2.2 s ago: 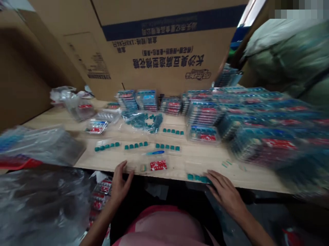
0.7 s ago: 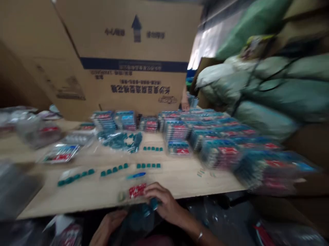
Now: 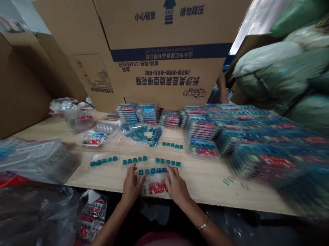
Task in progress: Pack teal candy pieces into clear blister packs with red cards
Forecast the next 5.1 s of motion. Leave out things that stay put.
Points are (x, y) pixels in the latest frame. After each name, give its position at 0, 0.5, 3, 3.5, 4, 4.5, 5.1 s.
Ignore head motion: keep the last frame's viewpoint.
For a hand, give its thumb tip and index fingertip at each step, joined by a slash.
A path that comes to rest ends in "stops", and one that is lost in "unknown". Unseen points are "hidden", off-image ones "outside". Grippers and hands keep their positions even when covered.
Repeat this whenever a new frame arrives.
clear blister pack with red card: (156, 185) (162, 187) (191, 182) (204, 189) (204, 189) (204, 189) (207, 186)
clear tray with row of teal candies: (153, 172) (159, 174) (189, 177) (212, 184) (212, 184) (212, 184) (208, 181)
clear tray with row of teal candies: (135, 161) (135, 161) (135, 161) (136, 160) (143, 171) stops
clear tray with row of teal candies: (168, 162) (168, 162) (168, 162) (176, 152) (172, 158) (172, 161) (173, 160)
left hand: (144, 173)/(137, 163) (154, 202)/(148, 173) (172, 179)/(175, 170) (151, 168)/(148, 160) (150, 183)/(150, 171) (127, 169)/(125, 164) unknown
right hand: (168, 177)/(165, 165) (174, 178)/(171, 171) (194, 183)/(191, 183) (178, 169)/(179, 163) (185, 167)/(177, 163) (180, 171)/(177, 163) (187, 182)/(183, 174)

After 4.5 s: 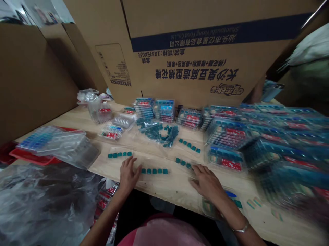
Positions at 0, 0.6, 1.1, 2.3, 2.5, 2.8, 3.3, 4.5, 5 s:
clear blister pack with red card: (220, 204) (224, 203) (228, 201) (233, 207) stops
clear tray with row of teal candies: (231, 202) (226, 197) (233, 196) (231, 199) stops
clear tray with row of teal candies: (153, 172) (153, 172) (153, 172) (153, 172) (155, 170) (159, 175) (174, 206) (151, 168) (171, 158)
clear blister pack with red card: (112, 131) (114, 130) (117, 129) (113, 133) (112, 131) (114, 127) (148, 163) (153, 175) (172, 164)
right hand: (194, 177)/(191, 168) (201, 193)/(198, 184) (216, 179)/(212, 171) (186, 178)/(187, 166) (172, 182)/(166, 171) (169, 188)/(162, 181) (193, 212)/(186, 213) (183, 174)/(181, 161) (188, 174)/(177, 162)

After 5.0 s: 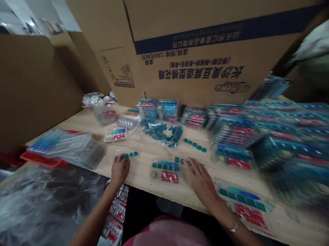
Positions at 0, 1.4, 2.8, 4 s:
clear tray with row of teal candies: (187, 163) (188, 175) (167, 181) (140, 177)
clear tray with row of teal candies: (127, 156) (143, 156) stops
clear blister pack with red card: (116, 135) (119, 131) (142, 181) (137, 183)
left hand: (129, 160)/(129, 160) (119, 138)/(116, 139) (138, 192)/(140, 186) (125, 177)/(126, 172)
right hand: (196, 174)/(184, 162) (197, 190)/(184, 176) (178, 192)/(165, 181) (149, 170)/(143, 164)

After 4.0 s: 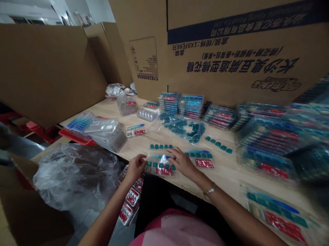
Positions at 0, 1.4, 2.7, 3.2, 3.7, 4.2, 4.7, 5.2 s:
clear tray with row of teal candies: (198, 155) (198, 155) (202, 153) (209, 160) (206, 159) (208, 156) (214, 157) (214, 157)
clear tray with row of teal candies: (160, 165) (160, 162) (220, 188) (271, 194) (272, 190) (277, 193) stops
clear tray with row of teal candies: (161, 146) (161, 146) (161, 146) (161, 146) (161, 146) (161, 146) (162, 152) (182, 182)
clear blister pack with red card: (200, 161) (200, 161) (203, 158) (210, 166) (207, 165) (208, 162) (214, 163) (214, 163)
clear blister pack with red card: (161, 169) (159, 168) (224, 197) (272, 207) (273, 199) (281, 204) stops
clear blister pack with red card: (136, 131) (136, 131) (136, 131) (136, 131) (135, 128) (139, 131) (134, 148) (158, 151)
left hand: (146, 163)/(147, 159) (148, 161)/(147, 161) (190, 166)/(193, 159) (201, 175)/(207, 169) (141, 135)/(141, 134) (144, 137)/(142, 139) (137, 157)/(138, 156) (159, 169)/(164, 162)
right hand: (170, 160)/(165, 153) (164, 179)/(158, 167) (239, 214)/(226, 191) (276, 220)/(280, 197) (254, 202)/(246, 192) (214, 176)/(209, 166) (168, 164)/(166, 160) (198, 196)/(188, 190)

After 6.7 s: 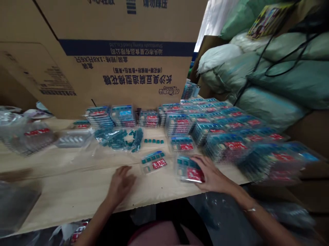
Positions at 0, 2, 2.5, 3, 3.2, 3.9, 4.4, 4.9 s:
clear tray with row of teal candies: (154, 141) (154, 141) (154, 141) (153, 142) (153, 141) (138, 192) (119, 182) (120, 185)
clear blister pack with red card: (33, 132) hidden hidden (95, 148) (124, 181) (116, 189) (120, 192) (122, 192)

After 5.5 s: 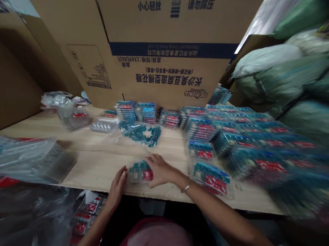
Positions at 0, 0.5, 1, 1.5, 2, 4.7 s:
clear tray with row of teal candies: (140, 167) (151, 168) hidden hidden hidden hidden
clear tray with row of teal candies: (212, 172) (205, 169) (157, 167) (159, 163) (163, 165) (170, 132)
clear blister pack with red card: (142, 173) (151, 174) hidden hidden hidden hidden
clear blister pack with red card: (212, 180) (205, 176) (157, 175) (161, 170) (165, 171) (171, 137)
left hand: (125, 174)/(125, 168) (147, 173)/(139, 160) (152, 173)/(147, 161) (152, 158)/(149, 150) (150, 148)/(151, 138) (165, 135)/(161, 130)
right hand: (151, 186)/(144, 159) (193, 182)/(195, 160) (165, 191)/(159, 163) (170, 180)/(156, 154) (171, 177)/(157, 154) (181, 137)/(184, 129)

